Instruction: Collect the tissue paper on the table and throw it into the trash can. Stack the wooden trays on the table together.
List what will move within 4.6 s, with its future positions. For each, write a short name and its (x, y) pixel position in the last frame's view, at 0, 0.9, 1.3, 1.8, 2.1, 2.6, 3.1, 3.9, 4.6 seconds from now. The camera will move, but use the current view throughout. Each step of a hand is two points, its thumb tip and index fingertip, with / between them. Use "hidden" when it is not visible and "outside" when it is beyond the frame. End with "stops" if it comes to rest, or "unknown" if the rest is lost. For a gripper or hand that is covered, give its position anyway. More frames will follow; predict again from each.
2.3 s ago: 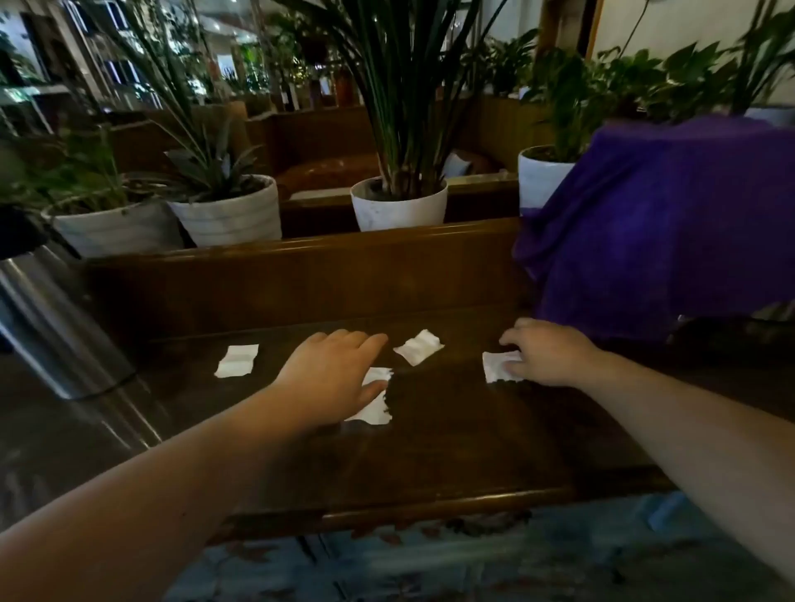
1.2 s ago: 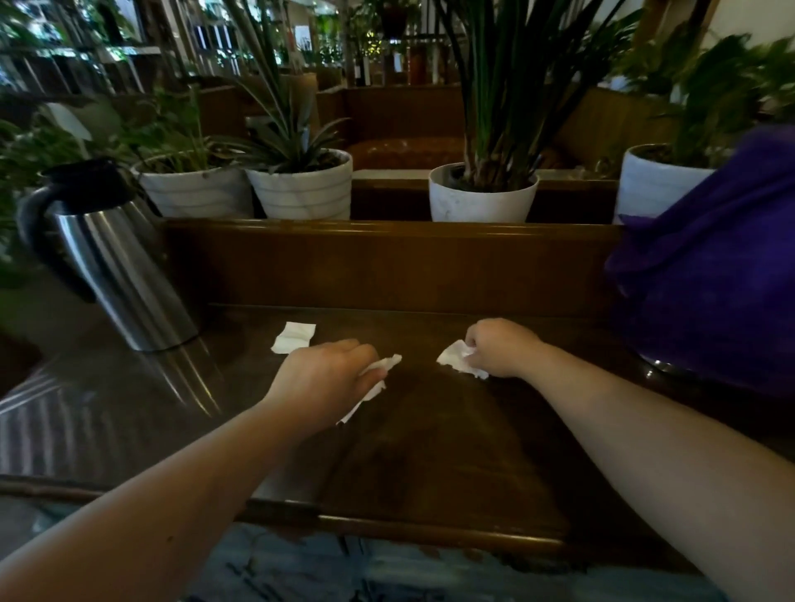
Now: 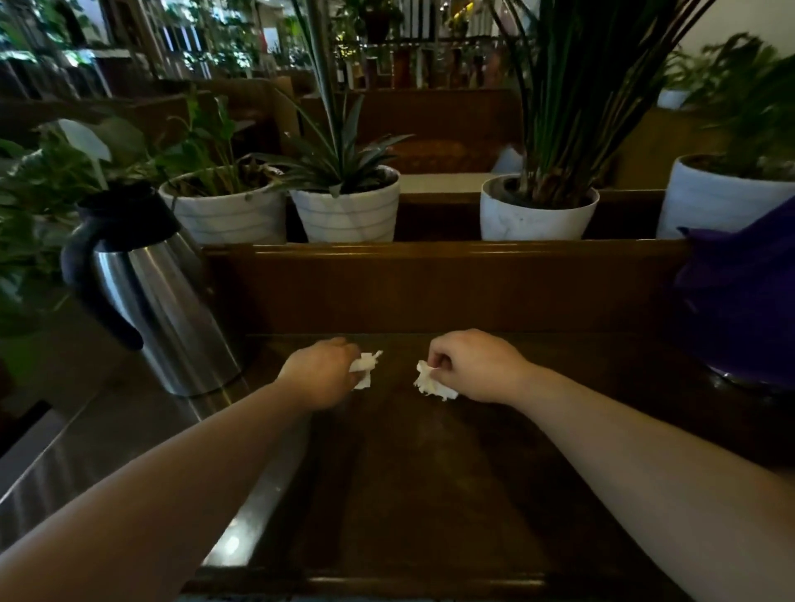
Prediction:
white tissue paper pieces: (364, 367) (631, 505) outside outside outside outside outside hidden hidden
white tissue paper pieces: (434, 382) (678, 567) outside outside outside outside hidden hidden hidden
left hand: (366, 371)/(364, 357) (635, 516)/(608, 507) outside outside outside outside outside unknown
right hand: (429, 367)/(426, 366) (677, 555)/(684, 561) outside outside outside outside outside unknown

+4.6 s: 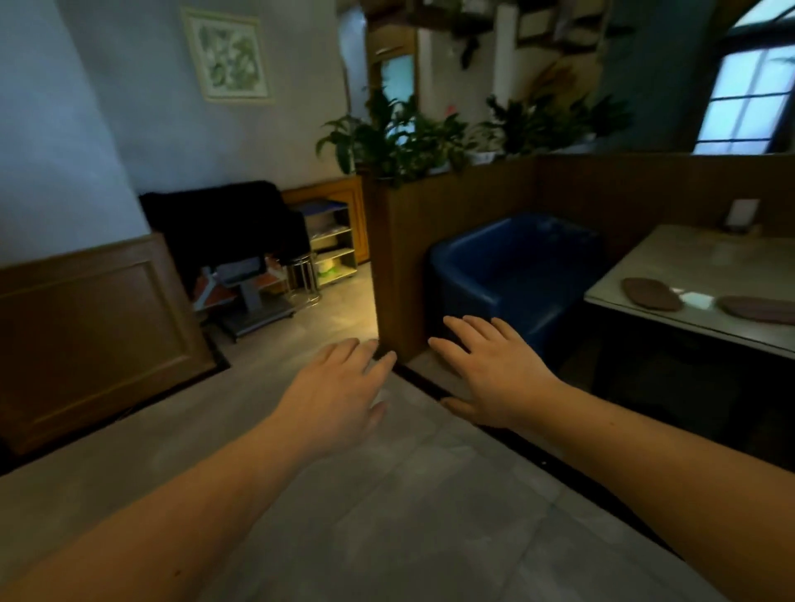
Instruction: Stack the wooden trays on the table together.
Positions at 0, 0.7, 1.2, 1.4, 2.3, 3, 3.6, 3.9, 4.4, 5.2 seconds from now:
plain wooden tray: (651, 294) (651, 294) (651, 294) (651, 294) (651, 294) (651, 294) (652, 291) (688, 288) (760, 301) (770, 308)
left hand: (395, 399)/(397, 342) (681, 324)/(686, 289) (662, 274)/(671, 254) (668, 264)/(678, 246) (667, 251)/(670, 241) (642, 268)/(638, 268) (635, 277)/(629, 279) (656, 274)/(653, 276) (708, 299)/(704, 301) (724, 310)/(721, 306)
right hand: (438, 398)/(426, 329) (736, 347)/(731, 302) (719, 292)/(730, 262) (716, 281)/(728, 255) (709, 265)/(718, 255) (686, 295)/(695, 304) (679, 307)/(683, 307) (732, 301)/(734, 303) outside outside

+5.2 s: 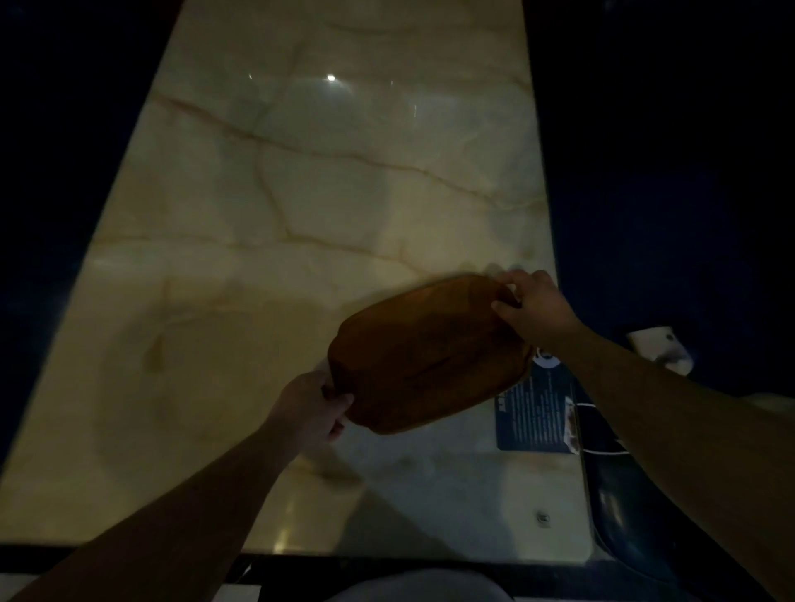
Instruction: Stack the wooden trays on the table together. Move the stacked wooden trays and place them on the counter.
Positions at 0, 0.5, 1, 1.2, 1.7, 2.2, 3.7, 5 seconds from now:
plain wooden tray: (430, 355) (424, 362) (320, 318) (168, 300) hidden hidden hidden hidden
left hand: (346, 395)/(334, 401) (337, 364)/(336, 372) (170, 325)/(167, 320) outside unknown
right hand: (492, 302)/(498, 279) (496, 317)/(516, 316) (423, 259)/(420, 262) (319, 212)/(305, 192) unknown

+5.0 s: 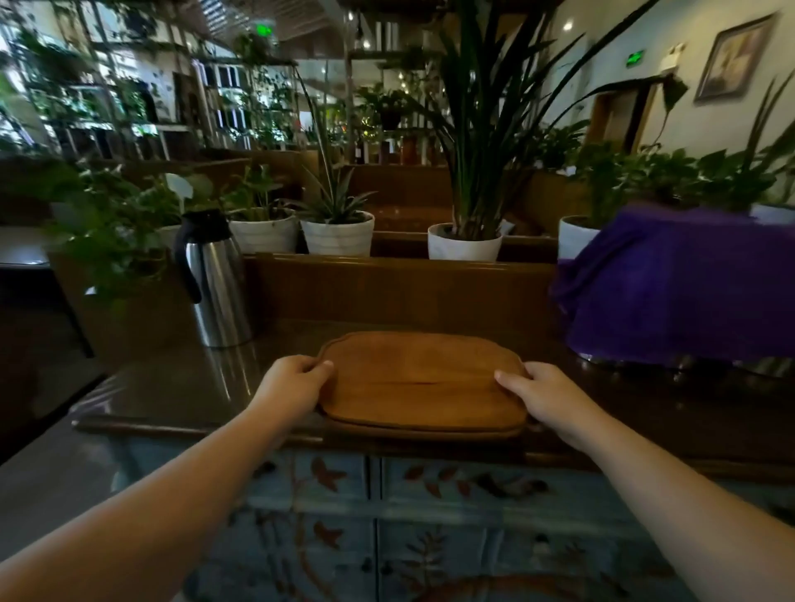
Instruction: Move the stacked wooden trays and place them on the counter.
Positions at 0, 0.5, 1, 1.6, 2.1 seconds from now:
plain wooden tray: (422, 380) (420, 360) (423, 345) stops
wooden tray with dark stripe: (422, 434) (415, 397) hidden hidden hidden
left hand: (332, 357)/(337, 367) (356, 344)/(353, 348) (369, 338)/(362, 344) (370, 345)/(364, 350) (378, 339)/(370, 339)
right hand: (494, 366)/(492, 381) (465, 350)/(482, 360) (465, 334)/(475, 342) (463, 334)/(476, 342) (454, 326)/(477, 318)

